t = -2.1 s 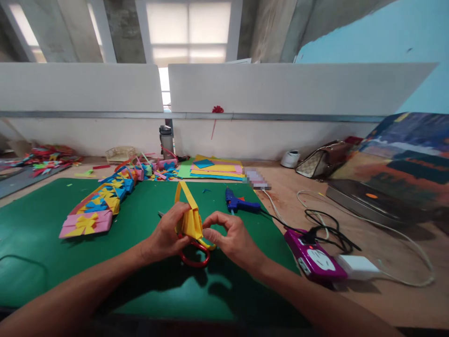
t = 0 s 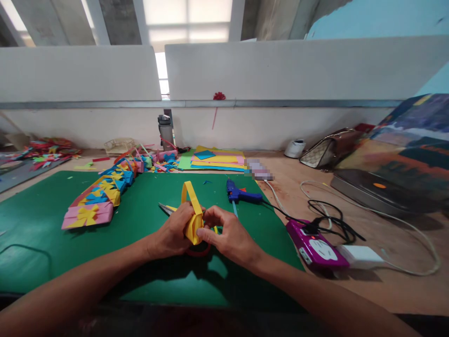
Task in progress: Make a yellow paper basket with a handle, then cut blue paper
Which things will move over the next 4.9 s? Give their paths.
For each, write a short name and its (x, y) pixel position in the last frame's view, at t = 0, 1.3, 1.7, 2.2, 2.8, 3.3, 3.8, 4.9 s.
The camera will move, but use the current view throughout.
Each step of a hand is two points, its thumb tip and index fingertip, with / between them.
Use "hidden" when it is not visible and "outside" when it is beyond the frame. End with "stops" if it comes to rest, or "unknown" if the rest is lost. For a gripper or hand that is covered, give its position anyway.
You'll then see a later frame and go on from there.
right hand: (198, 231)/(201, 225) (201, 240)/(196, 233) (200, 240)/(194, 231) (199, 235)/(195, 223) (196, 232)/(196, 224) (198, 237)/(195, 228) (199, 236)/(194, 229) (199, 224)/(199, 227)

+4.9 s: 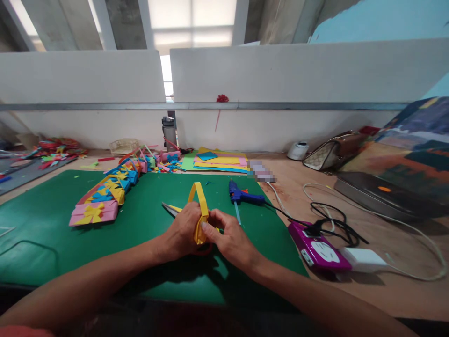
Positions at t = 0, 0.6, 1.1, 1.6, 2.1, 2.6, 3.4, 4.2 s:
left hand: (210, 232)/(209, 221) (204, 228)/(204, 218) (206, 228)/(205, 218) (206, 226)/(204, 218) (207, 228)/(204, 223) (207, 228)/(203, 225) (207, 231)/(213, 219) (206, 229)/(206, 212)
right hand: (202, 223)/(201, 226) (204, 222)/(202, 223) (210, 220)/(208, 219) (210, 219)/(203, 217) (212, 220)/(211, 226) (212, 220)/(213, 224) (213, 220)/(209, 210) (207, 231)/(201, 206)

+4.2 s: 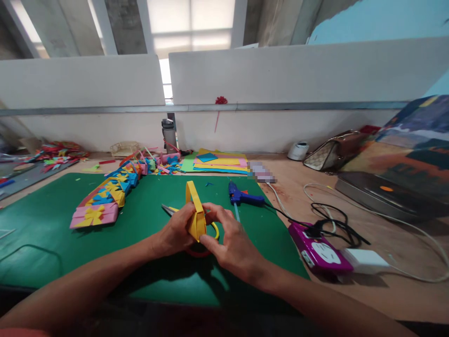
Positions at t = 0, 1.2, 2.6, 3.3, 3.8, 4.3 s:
yellow paper basket with handle: (196, 219) (191, 209) (205, 200) (206, 199) (205, 200) (202, 191)
left hand: (205, 231)/(205, 213) (203, 228)/(200, 201) (188, 196)/(188, 198) (196, 205)/(194, 208) (199, 209)/(192, 212) (188, 198)/(181, 202)
right hand: (206, 232)/(200, 208) (200, 231)/(202, 197) (215, 210)/(211, 187) (221, 205)/(212, 188) (220, 206)/(208, 190) (225, 200)/(219, 194)

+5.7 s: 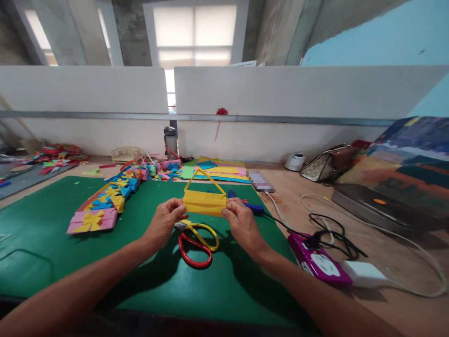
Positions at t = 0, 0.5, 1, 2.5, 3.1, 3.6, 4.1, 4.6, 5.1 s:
yellow paper basket with handle: (205, 200) (206, 200) (205, 201) (194, 223) (196, 228) (197, 227) (199, 228) (201, 232) (201, 234)
left hand: (189, 206)/(183, 211) (192, 207)/(184, 212) (190, 206)/(183, 213) (202, 232)/(199, 208) (205, 229)/(202, 222) (206, 230)/(201, 224) (204, 229)/(202, 226) (205, 231)/(204, 227) (207, 238)/(203, 230)
right hand: (224, 208)/(223, 214) (223, 207)/(224, 214) (224, 207)/(227, 216) (206, 233)/(204, 232) (203, 245)/(201, 236) (207, 233)/(205, 232) (208, 234)/(203, 231) (209, 232)/(210, 239) (211, 227)/(215, 236)

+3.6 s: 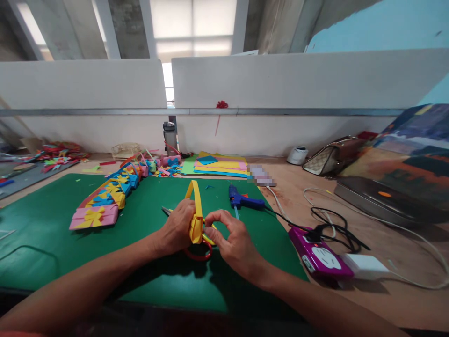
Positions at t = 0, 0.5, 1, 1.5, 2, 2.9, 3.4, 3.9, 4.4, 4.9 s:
yellow paper basket with handle: (196, 222) (199, 223) (200, 227) (201, 229) (198, 225) (199, 225) (198, 223) (206, 218) stops
left hand: (206, 224)/(201, 219) (204, 224)/(202, 221) (205, 225)/(204, 222) (207, 232)/(203, 225) (207, 231)/(201, 221) (208, 230)/(203, 220) (204, 226)/(204, 215) (202, 228)/(204, 209) (202, 223)/(203, 222) (202, 221)/(202, 228)
right hand: (206, 227)/(205, 227) (207, 228)/(203, 226) (209, 226)/(210, 233) (211, 221)/(215, 230) (203, 238)/(200, 218) (205, 223)/(200, 223) (208, 228)/(209, 242) (216, 225)/(214, 233) (214, 227)/(213, 233) (213, 228)/(212, 232)

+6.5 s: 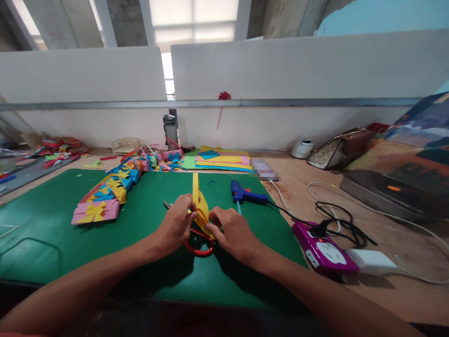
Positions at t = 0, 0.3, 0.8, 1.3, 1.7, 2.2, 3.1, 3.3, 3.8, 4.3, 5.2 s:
left hand: (193, 211)/(196, 214) (193, 214)/(196, 216) (197, 215)/(198, 219) (198, 217)/(200, 222) (199, 217)/(201, 223) (199, 216)/(200, 223) (201, 217)/(202, 222) (202, 220)/(204, 213) (205, 219)/(212, 209) (203, 219)/(212, 213) (204, 226)/(211, 207)

